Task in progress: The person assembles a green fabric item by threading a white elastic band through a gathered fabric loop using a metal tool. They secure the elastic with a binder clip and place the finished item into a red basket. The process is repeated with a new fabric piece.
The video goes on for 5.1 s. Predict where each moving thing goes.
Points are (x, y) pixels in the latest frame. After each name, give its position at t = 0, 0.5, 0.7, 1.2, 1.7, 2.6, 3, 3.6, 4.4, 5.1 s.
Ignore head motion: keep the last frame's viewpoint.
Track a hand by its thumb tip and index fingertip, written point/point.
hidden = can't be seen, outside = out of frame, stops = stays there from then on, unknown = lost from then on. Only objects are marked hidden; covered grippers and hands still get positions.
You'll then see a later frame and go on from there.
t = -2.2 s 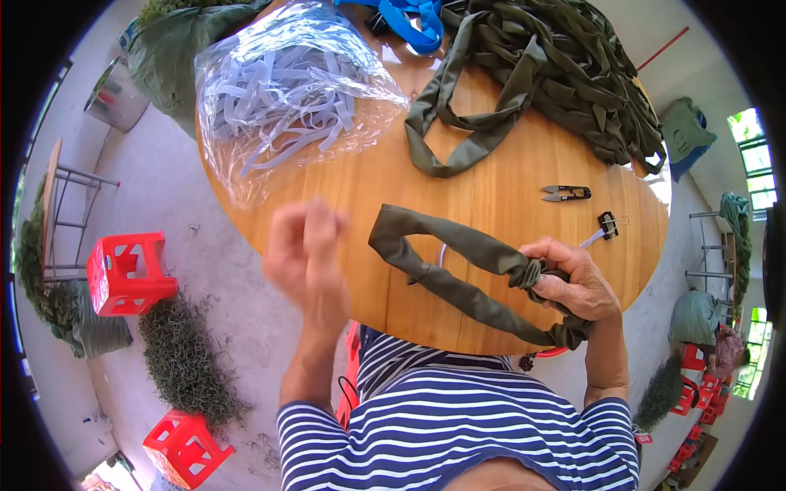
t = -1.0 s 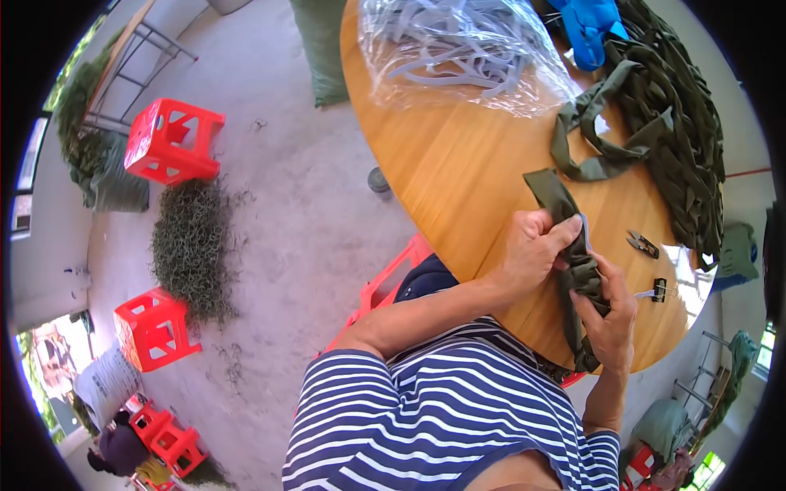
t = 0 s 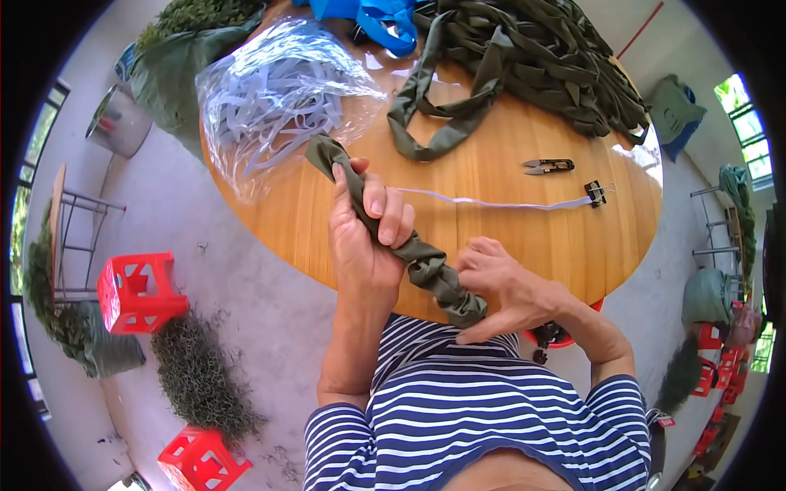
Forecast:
olive green fabric loop: (405, 245) (427, 209) (417, 218) (426, 211) (435, 200) (448, 217) (462, 225) (453, 229) (450, 227) (456, 234)
white elastic band: (491, 204) (489, 161) (489, 170) (472, 178) (469, 168) stops
left hand: (329, 171)/(361, 163) (316, 171)/(346, 167) (317, 152)/(347, 145) (325, 160)/(356, 152) (410, 183)/(440, 183) (410, 202)/(399, 171) (456, 223)/(457, 198) (401, 200)/(433, 191) (389, 199)/(405, 185) (410, 204)/(440, 194)
right hand: (465, 327)/(452, 292) (524, 224)/(522, 209) (510, 276)/(499, 231) (504, 282)/(498, 242) (470, 241)/(463, 183) (504, 257)/(485, 230) (491, 249)/(484, 219) (503, 266)/(481, 235) (508, 273)/(499, 229) (500, 262)/(478, 230)

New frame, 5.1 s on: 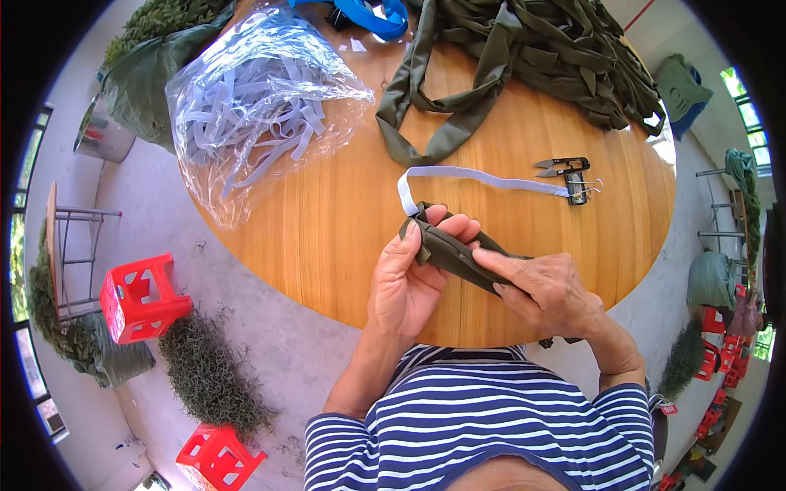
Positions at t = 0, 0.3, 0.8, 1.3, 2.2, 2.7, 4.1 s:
olive green fabric loop: (459, 255) (456, 254) (454, 255) (463, 259) (473, 261) (445, 248) (521, 217)
white elastic band: (473, 174) (473, 174) (473, 174) (482, 175) (494, 177) (473, 176) (500, 157)
thin metal threading rod: hidden hidden hidden hidden (444, 232) hidden (619, 138)
left hand: (406, 223)/(441, 209) (406, 228)/(440, 207) (413, 236)/(443, 207) (423, 236)/(464, 222) (443, 240)/(477, 235) (369, 214)/(396, 196) (526, 193)/(526, 201)
right hand: (507, 283)/(484, 252) (507, 285)/(484, 252) (486, 283)/(478, 260) (488, 287)/(484, 267) (484, 282)/(486, 262) (466, 310)/(473, 283) (569, 91)/(548, 101)

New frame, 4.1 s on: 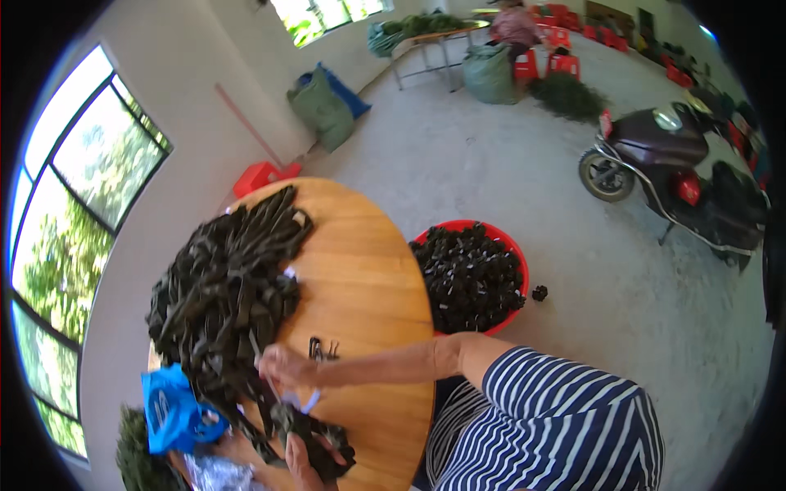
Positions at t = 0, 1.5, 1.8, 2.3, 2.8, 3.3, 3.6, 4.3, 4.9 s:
olive green fabric loop: (314, 439) (306, 381) (312, 386) (343, 416) (335, 478) (314, 441) (309, 439) (308, 449) (313, 467)
white elastic band: (307, 403) (303, 383) (295, 370) (345, 341) (370, 318) (367, 349) (341, 369) (280, 351) (297, 365)
black binder clip: (323, 367) (323, 367) (323, 367) (323, 367) (357, 414) (360, 425) (360, 425) (308, 408) (316, 433)
thin metal threading rod: (265, 366) (276, 297) (277, 304) (310, 253) (366, 171) (323, 288) (282, 319) stops
left hand: (295, 440)/(309, 430) (337, 408)/(350, 418) (316, 396)/(319, 399) (358, 444)/(364, 455) outside (303, 443)/(317, 450) (293, 438)/(307, 444) (313, 465)/(326, 470) (305, 467)/(311, 460)
right hand: (254, 363)/(264, 375) (263, 280)/(263, 292) (260, 278)/(265, 291) (297, 218)/(299, 229) (358, 155)/(357, 166) (289, 276)/(301, 269) (315, 396)/(340, 397) (255, 322)/(271, 327) (268, 312)/(281, 318)

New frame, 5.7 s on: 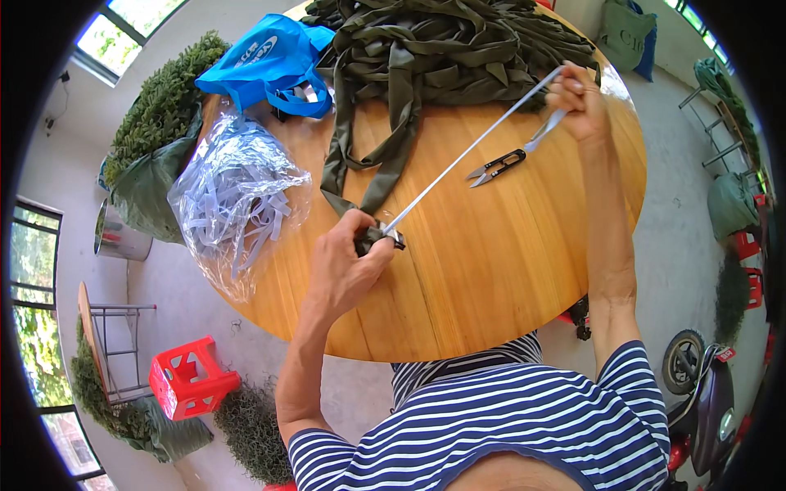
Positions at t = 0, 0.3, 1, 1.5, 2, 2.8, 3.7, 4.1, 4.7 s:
olive green fabric loop: (370, 239) (336, 277) (354, 291) (356, 277) (337, 305) (346, 278) (355, 283) (356, 290) (356, 290)
olive green fabric loop: (368, 150) (368, 150) (368, 150) (368, 150) (368, 150) (368, 150) (368, 150) (373, 134) outside
white elastic band: (474, 144) (485, 171) (426, 200) (456, 192) (424, 243) (445, 254) (477, 222) (472, 232) (480, 223)
black binder clip: (394, 239) (366, 264) (397, 274) (397, 260) (377, 305) (384, 268) stops
thin metal threading rod: (536, 109) (536, 109) (536, 109) (536, 109) (536, 109) (536, 109) (554, 102) (568, 151) (558, 129)
left hand: (383, 241)/(372, 233) (349, 276)/(350, 262) (366, 271)/(370, 268) (379, 274)/(378, 266) (348, 295)/(351, 290) (384, 293)/(378, 281) (387, 300)/(377, 282) (391, 148)/(372, 146) unknown
right hand: (568, 61)/(571, 75) (616, 85)/(617, 92) (442, 142)/(442, 126) (403, 255)/(410, 253) (436, 231)/(443, 244) (446, 256)/(441, 255) (520, 126)/(527, 126) (567, 168)/(573, 147) (575, 177)/(563, 186)

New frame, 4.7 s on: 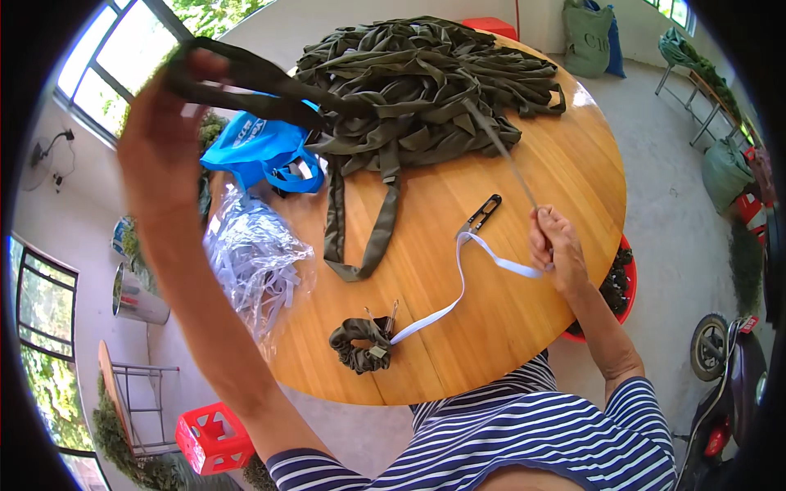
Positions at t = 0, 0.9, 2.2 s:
olive green fabric loop: (252, 88) (389, 277) (385, 283)
white elastic band: (462, 273) (441, 306) (477, 294)
thin metal threading rod: (513, 169) (395, 241) (394, 233)
left hand: (147, 89)/(190, 54) (448, 352)/(441, 352) (459, 313)/(450, 296)
right hand: (542, 208)/(533, 220) (420, 262)/(427, 269) (429, 257)/(439, 262)

